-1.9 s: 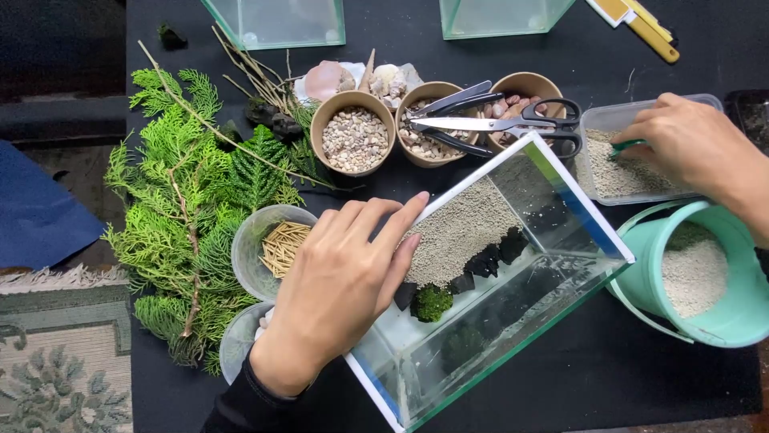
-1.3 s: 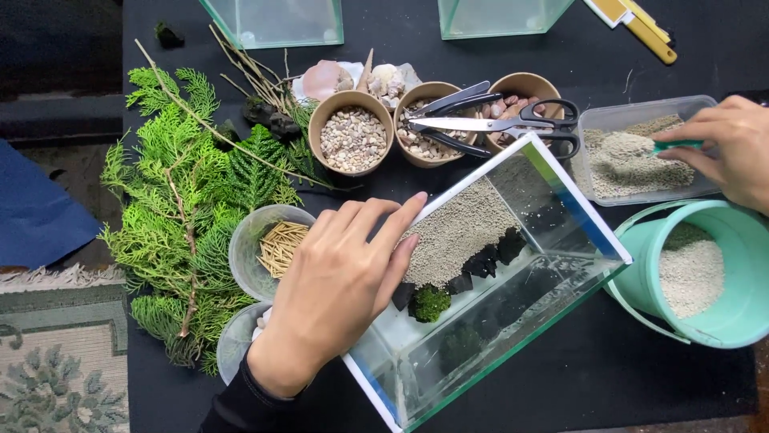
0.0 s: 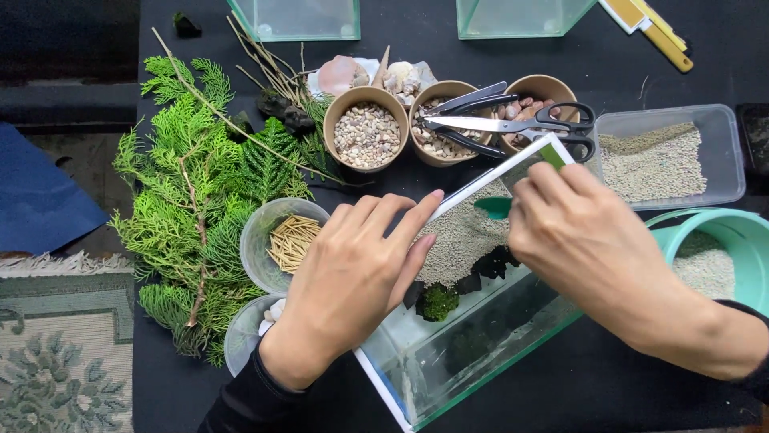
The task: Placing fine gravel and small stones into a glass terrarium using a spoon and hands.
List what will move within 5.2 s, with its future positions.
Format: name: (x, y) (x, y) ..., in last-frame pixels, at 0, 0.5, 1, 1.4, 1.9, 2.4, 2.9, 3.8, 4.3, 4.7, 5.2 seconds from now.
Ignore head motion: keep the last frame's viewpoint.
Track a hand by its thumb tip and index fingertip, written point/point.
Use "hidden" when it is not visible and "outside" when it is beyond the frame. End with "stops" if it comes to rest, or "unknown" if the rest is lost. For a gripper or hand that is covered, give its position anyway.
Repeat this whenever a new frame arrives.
teal plastic spoon: (495, 208) (463, 244) (453, 223) (497, 211) (498, 193) (503, 196) (513, 216) (502, 226) (491, 213) (493, 251) (520, 229)
right hand: (548, 208)/(548, 216) (514, 245)/(503, 234) (497, 232)/(498, 225) (542, 222)/(538, 226) (541, 220)/(534, 223) (562, 232)/(539, 232) (557, 245)/(549, 247) (566, 246)/(548, 239) (553, 235)/(533, 224) (549, 261)/(540, 257) (620, 236)/(550, 202)

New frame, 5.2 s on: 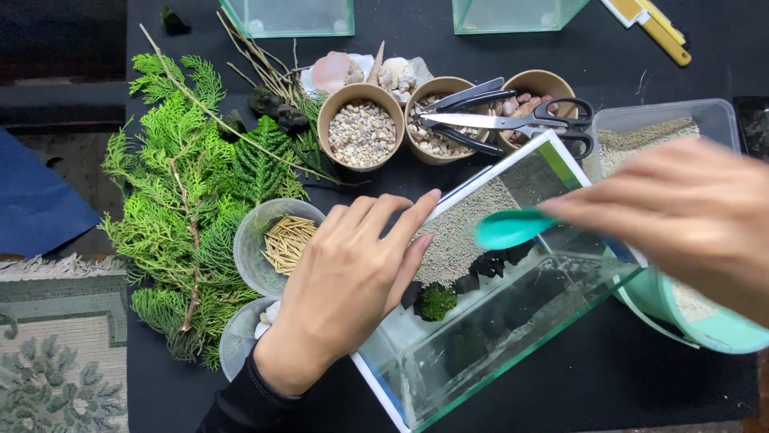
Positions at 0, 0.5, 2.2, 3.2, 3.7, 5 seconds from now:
teal plastic spoon: (517, 227) (703, 156) (686, 174) (511, 218) (505, 225) (492, 226)
right hand: (618, 234)/(547, 201) (733, 167)/(744, 178) (723, 182)/(694, 161) (546, 235)/(530, 227) (551, 232)/(544, 231) (549, 237)/(541, 241)

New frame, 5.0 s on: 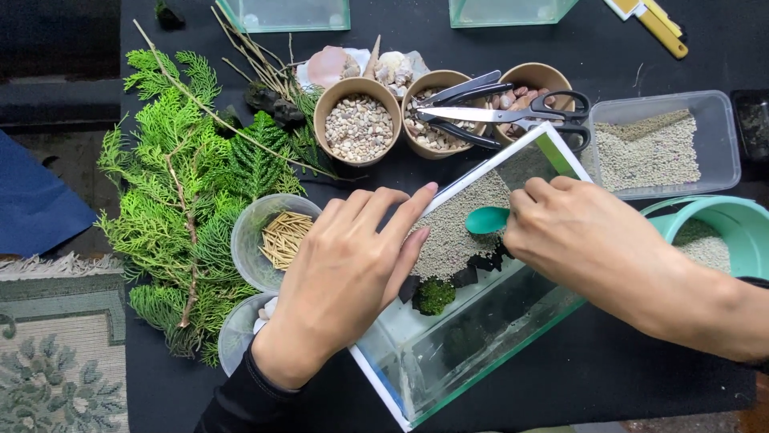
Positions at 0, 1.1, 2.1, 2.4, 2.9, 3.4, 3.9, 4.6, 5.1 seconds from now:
teal plastic spoon: (489, 220) (695, 144) (711, 152) (673, 167) (555, 213) (503, 177) (524, 228) (496, 180) (517, 212)
right hand: (545, 231)/(537, 234) (716, 143)/(713, 137) (723, 160)/(708, 138) unknown

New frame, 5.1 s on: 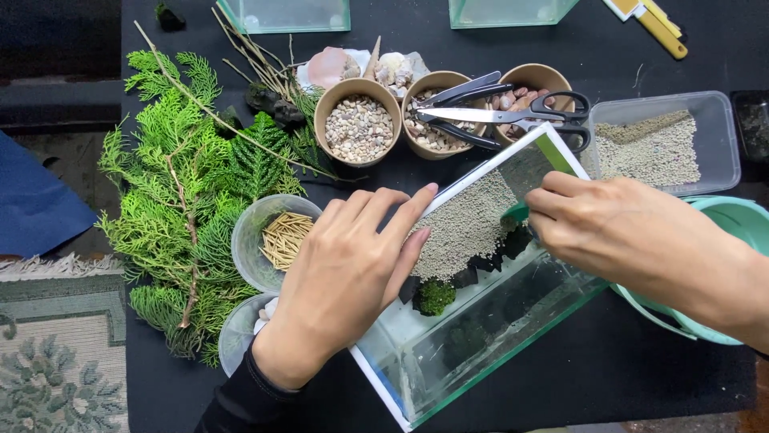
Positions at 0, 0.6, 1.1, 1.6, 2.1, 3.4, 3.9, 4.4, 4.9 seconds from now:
teal plastic spoon: (517, 213) (514, 215) (490, 193) (505, 187) (509, 200) (466, 232) (468, 262) (462, 215) (499, 186)
right hand: (576, 228)/(563, 230) (575, 227)/(569, 231) (563, 205)/(535, 200) (572, 211)/(554, 220) (570, 229)/(549, 233) (555, 244)/(521, 249) (543, 235)/(533, 250) (549, 220)/(523, 220) (574, 213)/(546, 217)

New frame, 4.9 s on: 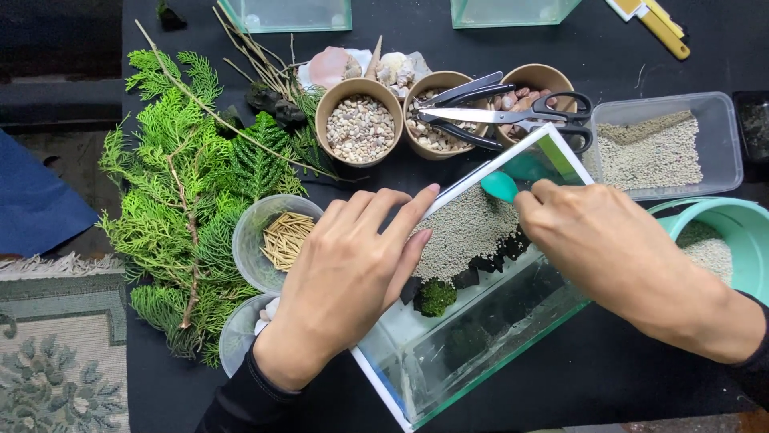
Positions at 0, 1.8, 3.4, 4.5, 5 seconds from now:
teal plastic spoon: (501, 186) (686, 148) (686, 187) (507, 205) (556, 177)
right hand: (576, 214)/(548, 219) (726, 155)/(718, 138) (714, 187)/(679, 177) (570, 213)/(557, 194) (643, 167)/(631, 151)

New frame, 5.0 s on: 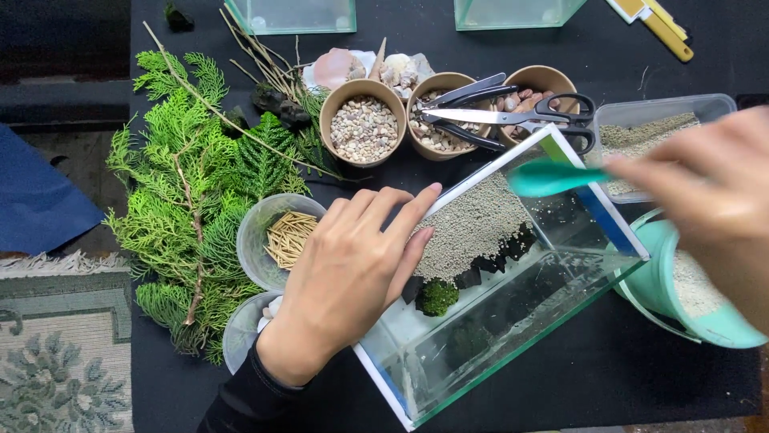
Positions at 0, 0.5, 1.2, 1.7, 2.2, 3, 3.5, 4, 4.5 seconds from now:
teal plastic spoon: (554, 178) (602, 163) (652, 148) (691, 148) (679, 177) (457, 243) (484, 213) (492, 210) (483, 227)

